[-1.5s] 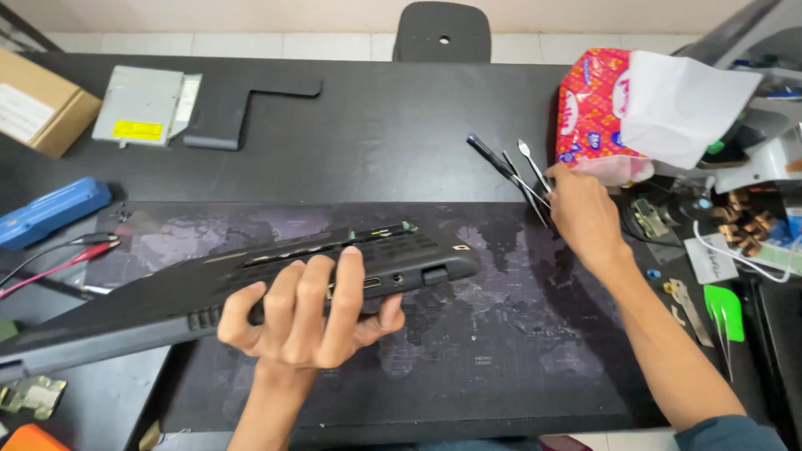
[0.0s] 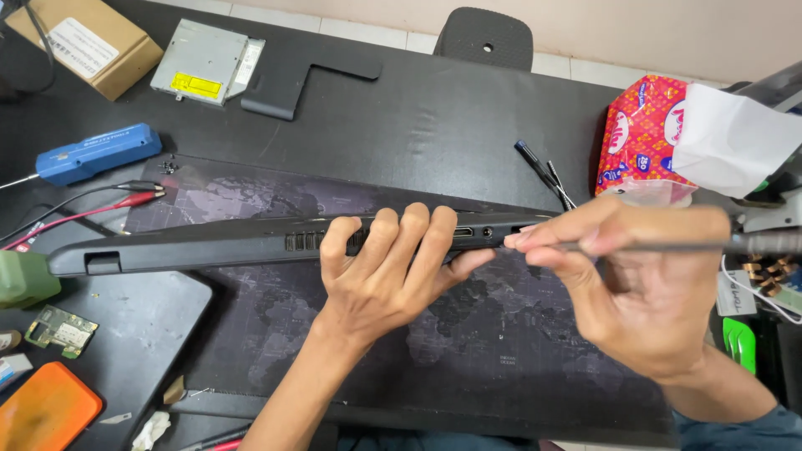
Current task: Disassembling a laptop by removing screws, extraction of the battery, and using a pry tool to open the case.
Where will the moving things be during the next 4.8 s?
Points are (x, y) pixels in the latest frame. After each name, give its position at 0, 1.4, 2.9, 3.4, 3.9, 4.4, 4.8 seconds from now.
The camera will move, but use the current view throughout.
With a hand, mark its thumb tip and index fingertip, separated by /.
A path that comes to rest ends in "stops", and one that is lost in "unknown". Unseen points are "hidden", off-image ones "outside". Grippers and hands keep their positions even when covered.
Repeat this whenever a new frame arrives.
black laptop: (301, 243) (291, 264) (401, 273) (412, 255) (435, 248) (421, 253) (398, 284)
metal spudger: (664, 247) (727, 220) (589, 295) (590, 302) stops
green plastic pry card: (739, 345) (739, 345) (739, 345) (739, 345) (732, 342) (766, 338) (534, 329)
left hand: (487, 243)/(437, 214) (484, 261)/(513, 255) (508, 326)/(528, 325) (494, 332)/(516, 311) (525, 334)/(548, 308) (549, 360)/(579, 333) (482, 348)/(482, 292)
right hand: (552, 246)/(612, 218) (621, 230)/(690, 211) (588, 340)/(598, 320) (745, 337)/(748, 327) (768, 366)/(790, 331) (801, 345)/outside (569, 309)/(544, 295)

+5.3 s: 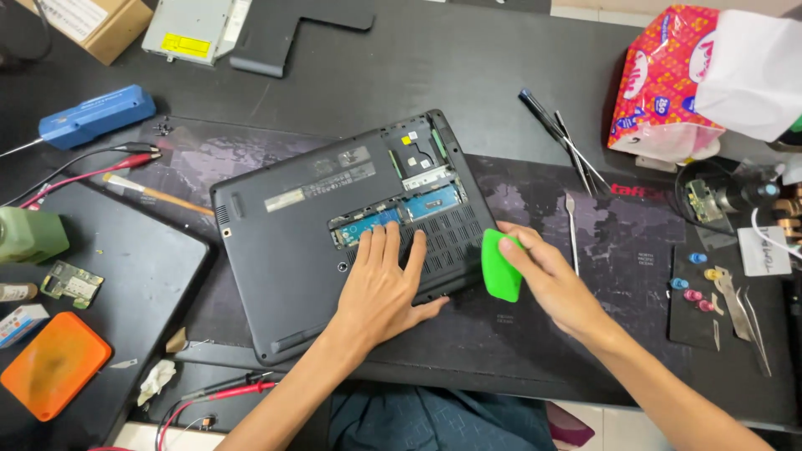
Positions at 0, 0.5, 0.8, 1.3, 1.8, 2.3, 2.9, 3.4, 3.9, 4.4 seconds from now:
black laptop: (351, 234) (320, 249) (265, 198) (271, 135) (281, 124) (276, 125) (270, 128) (255, 127) (238, 130) (234, 130)
green plastic pry card: (501, 264) (534, 283) (575, 263) (570, 206) (547, 222) (557, 240) (612, 207) (527, 172) (513, 158) (446, 150)
left hand: (442, 303)/(416, 231) (447, 313)/(449, 262) (435, 224)/(433, 180) (469, 193)/(443, 148) (490, 199)/(450, 144) (503, 203)/(448, 155) (469, 188)/(445, 133) (408, 166)/(389, 106) (392, 157)/(356, 113) (386, 157)/(361, 112)
right hand: (507, 247)/(492, 236) (534, 247)/(501, 253) (604, 220)/(576, 225) (566, 196)/(576, 172) (544, 200)/(554, 182) (542, 202)/(551, 179) (580, 188)/(581, 161) (490, 176)/(489, 137) (454, 155)/(452, 127) (391, 153)/(378, 121)

